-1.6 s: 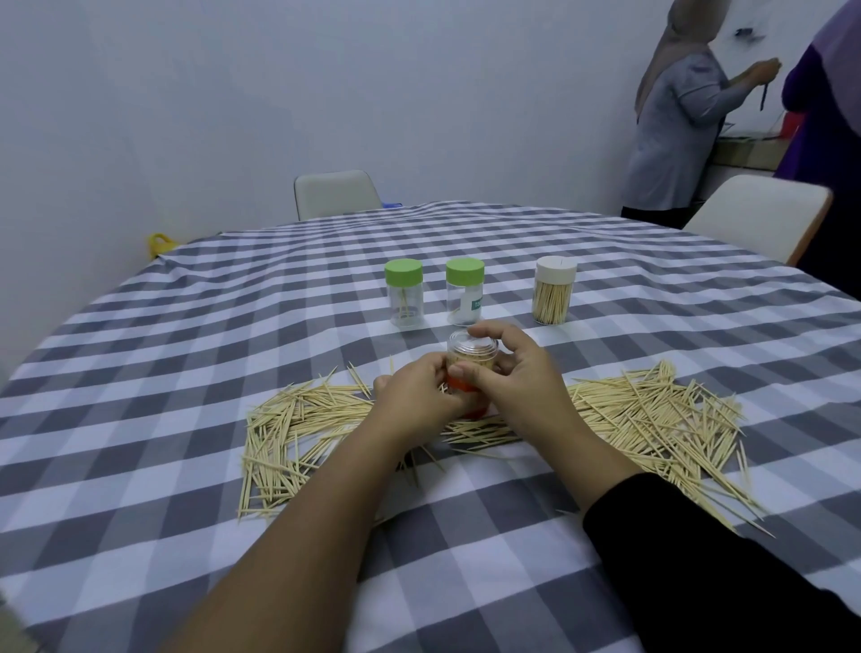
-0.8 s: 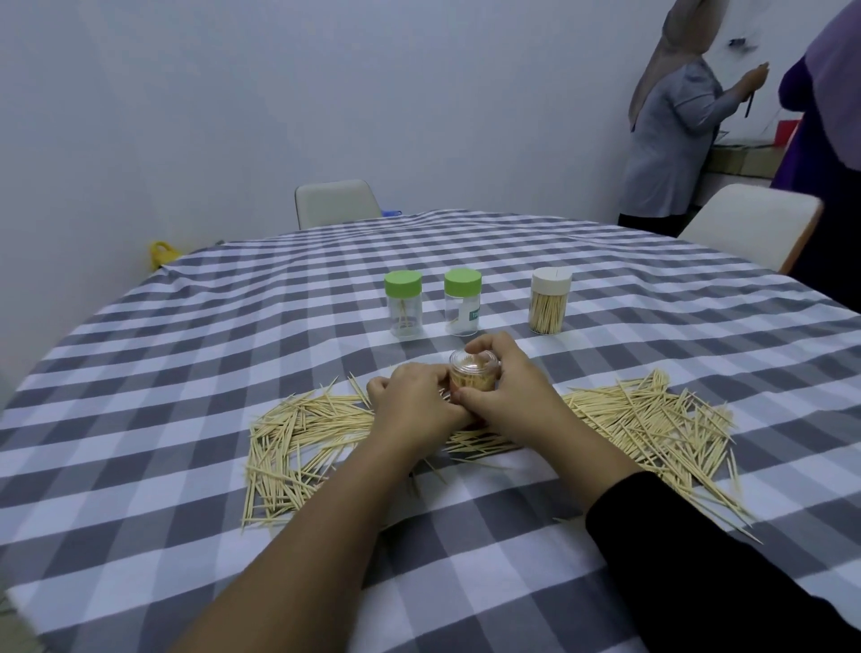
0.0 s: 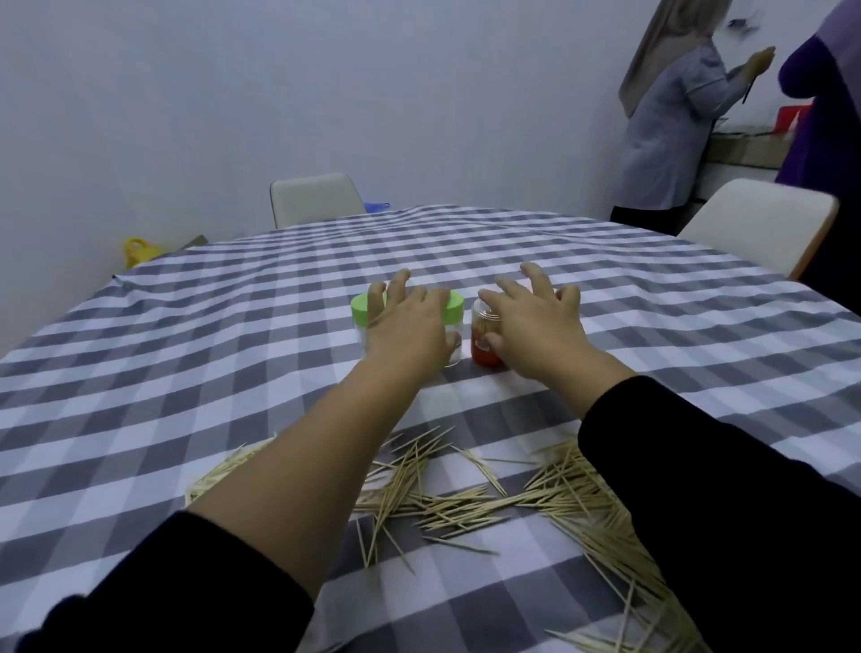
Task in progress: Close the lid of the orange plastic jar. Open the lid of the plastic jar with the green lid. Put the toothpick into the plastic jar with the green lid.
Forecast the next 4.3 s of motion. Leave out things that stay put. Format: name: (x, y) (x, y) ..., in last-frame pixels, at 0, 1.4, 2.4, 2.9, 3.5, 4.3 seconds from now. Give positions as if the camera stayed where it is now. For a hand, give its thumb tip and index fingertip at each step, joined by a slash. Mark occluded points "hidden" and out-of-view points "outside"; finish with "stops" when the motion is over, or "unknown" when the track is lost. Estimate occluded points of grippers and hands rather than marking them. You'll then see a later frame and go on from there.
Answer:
clear plastic jar with white and green label: (451, 339) (426, 463) (437, 450) stops
green plastic lid: (452, 306) (431, 425) (497, 403) (496, 444) stops
left hand: (460, 324)/(448, 282) (458, 463)/(431, 434) (468, 478)/(433, 426) (382, 467)/(384, 423) (379, 476)/(386, 471) (339, 488)/(356, 479)
right hand: (482, 323)/(479, 280) (392, 422)/(445, 380) (479, 394)/(476, 374) (555, 423)/(534, 413) (575, 480)/(540, 443) (546, 469)/(536, 469)

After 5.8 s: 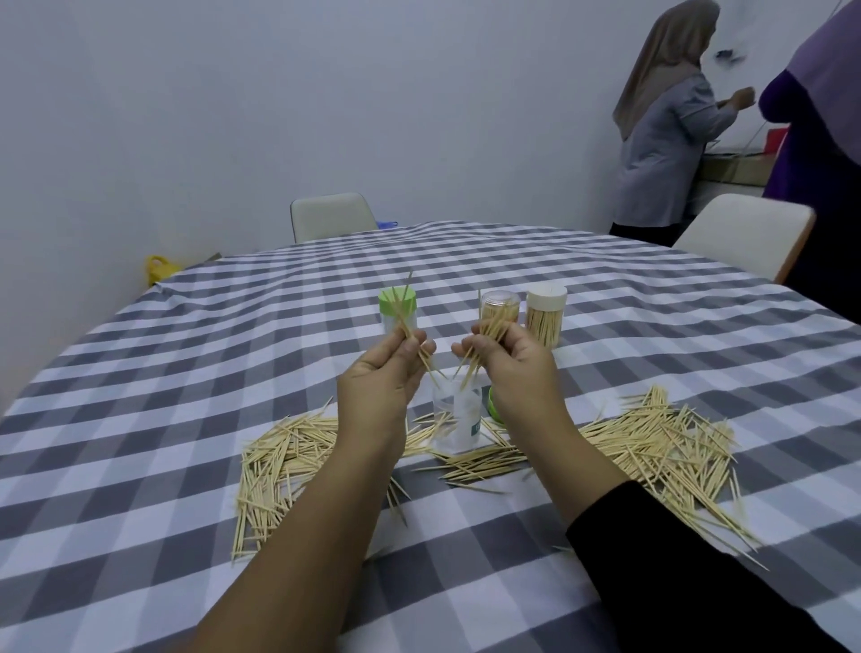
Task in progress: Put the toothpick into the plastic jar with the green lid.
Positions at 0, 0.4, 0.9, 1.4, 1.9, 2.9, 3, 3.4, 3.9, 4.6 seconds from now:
bunch of toothpicks: (410, 330) (441, 353) (455, 420) (455, 420) (455, 420) hidden hidden hidden hidden hidden
bunch of toothpicks: (484, 342) (481, 352) (464, 413) (464, 413) (464, 413) hidden hidden hidden hidden hidden
bunch of toothpicks: hidden hidden hidden hidden hidden (408, 435) (406, 431) (385, 361) (414, 341) (440, 372)
bunch of toothpicks: hidden hidden hidden hidden hidden (531, 433) (532, 427) (532, 366) (495, 333) (464, 361)
left hand: (416, 345)/(412, 327) (450, 369)/(450, 355) (449, 368)/(453, 355) (429, 360)/(438, 353) (436, 455)/(416, 430) (384, 446)/(394, 438) (387, 440)/(398, 427) (381, 362)/(403, 349) (414, 341)/(412, 322) (444, 363)/(441, 351)
right hand: (474, 336)/(467, 334) (468, 349)/(460, 354) (464, 345)/(467, 326) (484, 347)/(478, 333) (557, 471)/(543, 433) (545, 425)/(533, 421) (549, 424)/(536, 420) (534, 365)/(520, 371) (497, 326)/(480, 324) (462, 352)/(447, 351)

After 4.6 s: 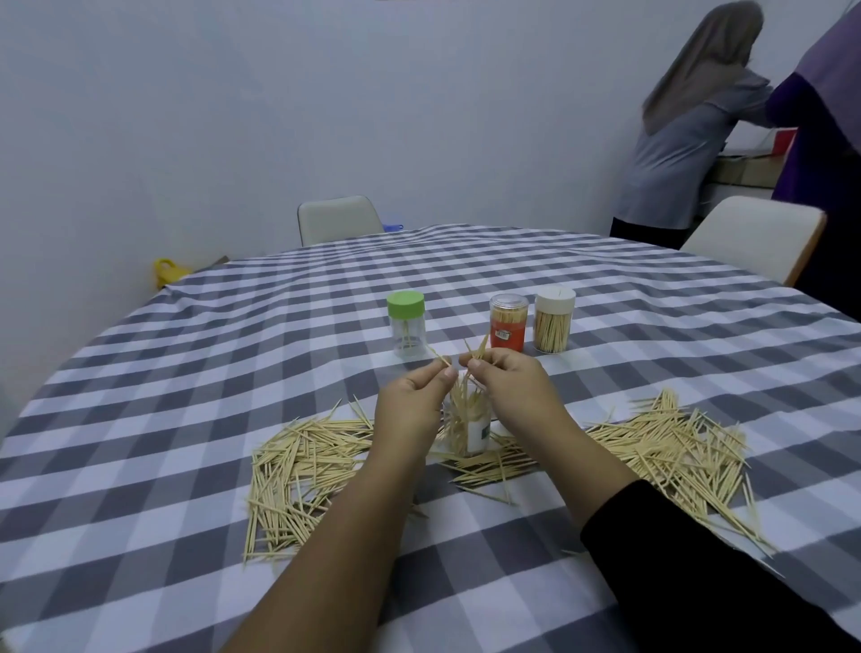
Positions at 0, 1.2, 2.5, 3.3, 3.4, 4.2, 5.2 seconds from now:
bunch of toothpicks: (449, 374) (461, 421) hidden hidden hidden hidden hidden
bunch of toothpicks: (474, 364) (470, 418) hidden hidden hidden hidden hidden
bunch of toothpicks: hidden hidden hidden hidden hidden (392, 449) (412, 344)
bunch of toothpicks: hidden hidden hidden hidden hidden (524, 452) (510, 341)
left hand: (454, 366)/(450, 354) (450, 367)/(459, 377) (372, 478)/(384, 408) (363, 452)/(396, 425) (363, 458)/(391, 426) (372, 450)/(386, 431) (414, 333)/(408, 310)
right hand: (471, 355)/(456, 353) (485, 384)/(481, 363) (475, 507)/(498, 432) (517, 449)/(504, 441) (520, 443)/(507, 436) (537, 439)/(526, 429) (507, 338)/(488, 346)

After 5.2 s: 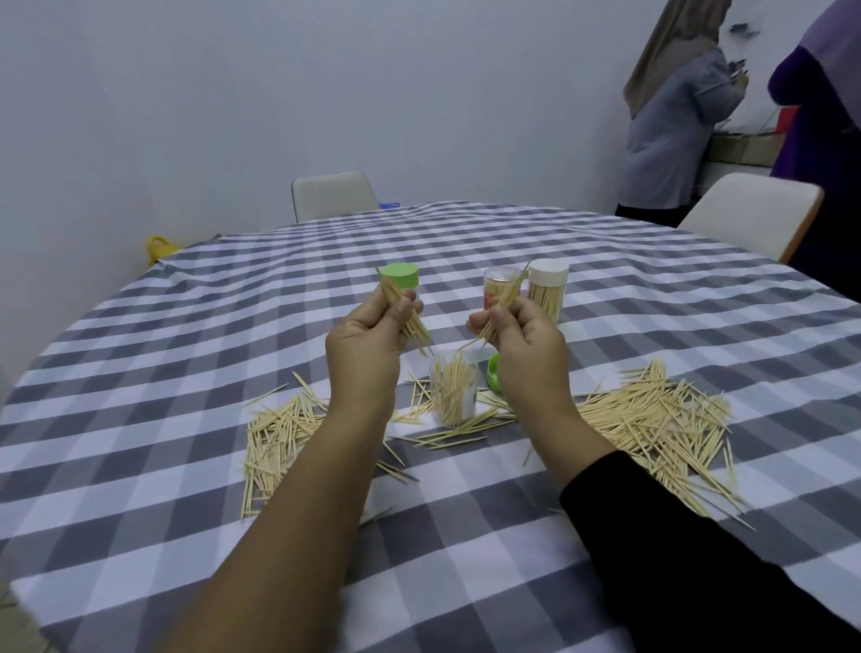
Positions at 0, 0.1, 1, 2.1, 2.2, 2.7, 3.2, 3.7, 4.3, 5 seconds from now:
bunch of toothpicks: (404, 311) (411, 311) (438, 346) (448, 383) hidden hidden hidden hidden hidden hidden
bunch of toothpicks: (500, 308) (493, 316) (473, 342) (458, 380) hidden hidden hidden hidden hidden hidden
bunch of toothpicks: hidden hidden hidden hidden hidden hidden hidden (588, 446) (560, 376) (403, 311)
bunch of toothpicks: hidden hidden hidden hidden hidden hidden hidden (581, 406) (587, 342) (494, 310)
left hand: (406, 302)/(401, 279) (413, 304)/(409, 280) (442, 333)/(447, 323) (420, 302)/(432, 322) (466, 313)/(469, 324) (602, 471)/(635, 447) (590, 444)/(603, 432) (566, 453)/(587, 434) (540, 373)/(550, 344) (412, 317)/(417, 302)
right hand: (499, 307)/(480, 315) (492, 311)/(475, 319) (469, 335)/(455, 338) (532, 349)/(514, 341) (567, 367)/(540, 361) (608, 418)/(562, 390) (594, 400)/(567, 394) (599, 410)/(580, 401) (578, 344)/(567, 352) (485, 303)/(473, 310)

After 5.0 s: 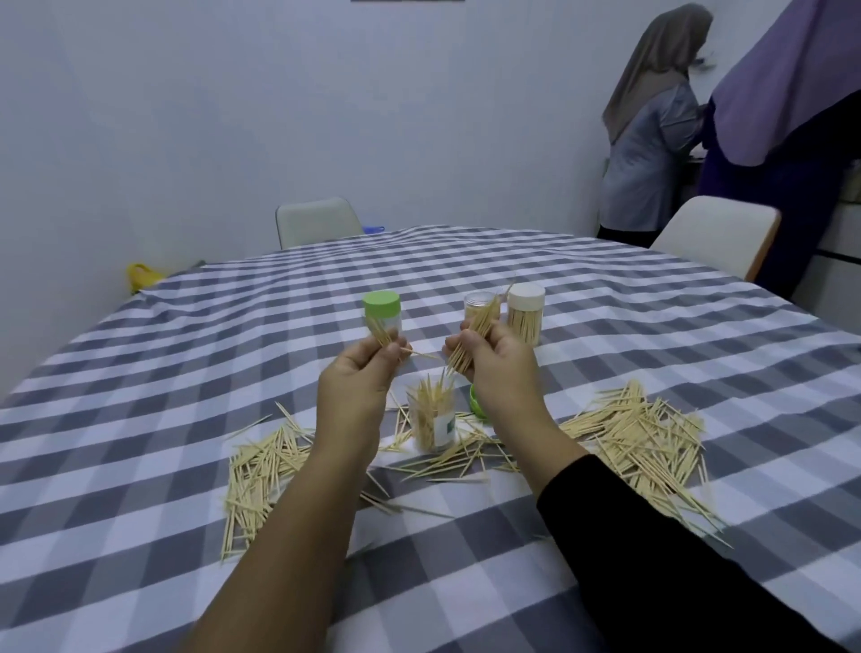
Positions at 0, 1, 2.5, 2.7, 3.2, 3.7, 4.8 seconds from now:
bunch of toothpicks: (385, 341) (423, 390) hidden hidden hidden hidden hidden
bunch of toothpicks: (474, 338) (431, 390) hidden hidden hidden hidden hidden
left hand: (394, 347)/(399, 332) (411, 354)/(432, 354) (436, 419)/(394, 347) (439, 425)/(397, 350) (464, 393)/(464, 341) (650, 583)/(618, 457) (594, 447)/(572, 397)
right hand: (465, 331)/(454, 339) (436, 357)/(433, 336) (432, 378)/(414, 362) (436, 376)/(418, 356) (498, 360)/(474, 346) (647, 499)/(644, 469) (622, 430)/(592, 402)

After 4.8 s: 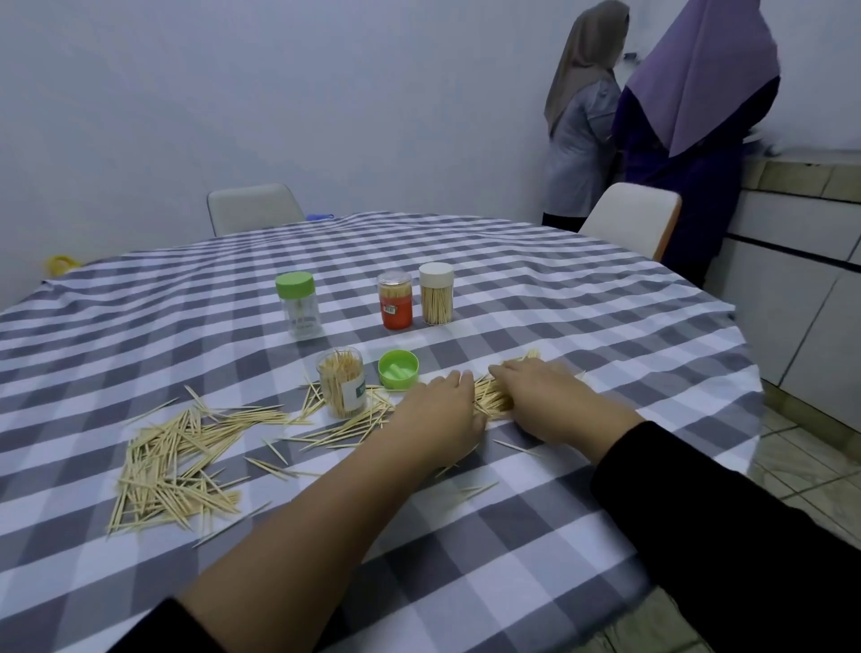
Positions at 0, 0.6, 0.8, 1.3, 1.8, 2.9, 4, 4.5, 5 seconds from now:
bunch of toothpicks: hidden (443, 395) (426, 384) (325, 323) (293, 316) (333, 353) hidden hidden hidden
bunch of toothpicks: hidden (480, 386) (464, 363) (429, 330) (371, 292) (345, 350) hidden hidden hidden
left hand: (484, 408)/(471, 365) (420, 402)/(430, 381) (404, 394)/(419, 366) (335, 318)/(340, 304) (303, 311)/(306, 302) (324, 329)/(353, 341) (341, 390)/(342, 369) (354, 390)/(347, 349) (354, 394)/(344, 353)
right hand: (512, 392)/(491, 370) (494, 379)/(484, 381) (487, 363)/(476, 370) (423, 314)/(413, 325) (364, 285)/(350, 294) (345, 317)/(331, 316) (313, 349)/(309, 317) (339, 339)/(330, 315) (344, 343)/(333, 319)

